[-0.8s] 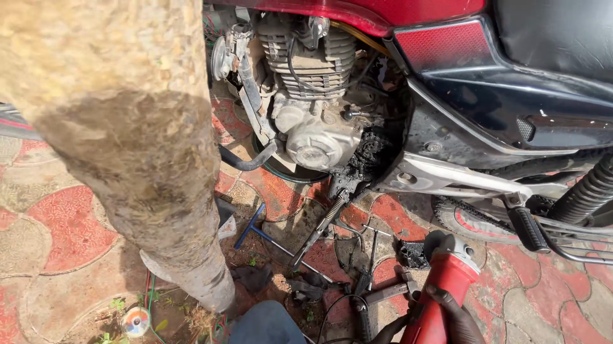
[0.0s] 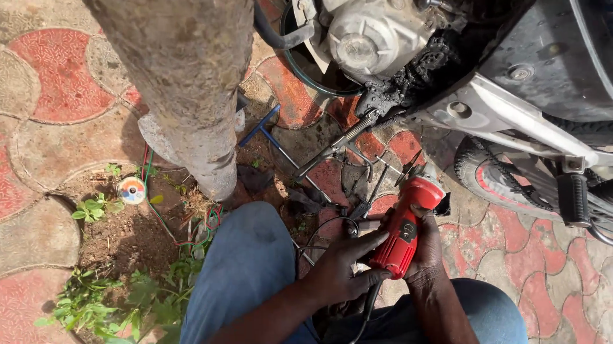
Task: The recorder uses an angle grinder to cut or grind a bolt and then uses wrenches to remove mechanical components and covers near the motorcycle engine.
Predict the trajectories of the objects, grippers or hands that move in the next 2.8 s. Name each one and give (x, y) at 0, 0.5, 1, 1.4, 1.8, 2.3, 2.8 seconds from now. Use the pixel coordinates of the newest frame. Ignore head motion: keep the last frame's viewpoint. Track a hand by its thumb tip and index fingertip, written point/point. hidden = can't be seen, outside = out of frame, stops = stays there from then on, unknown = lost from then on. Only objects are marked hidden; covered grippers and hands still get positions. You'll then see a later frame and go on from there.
red angle grinder: (406, 227) (389, 194) (370, 183) (364, 175) (369, 174) (373, 169) (374, 168)
left hand: (387, 278)/(386, 229) (376, 255)/(387, 225) (363, 246)/(364, 214) (364, 228)/(341, 176) (368, 225)/(351, 187) (366, 220)/(345, 172) (363, 217)/(349, 169)
right hand: (413, 205)/(392, 208) (394, 179)/(376, 184) (377, 166)/(365, 175) (374, 159)/(368, 161) (379, 155)/(373, 155) (380, 152)/(379, 150) (379, 150)/(381, 148)

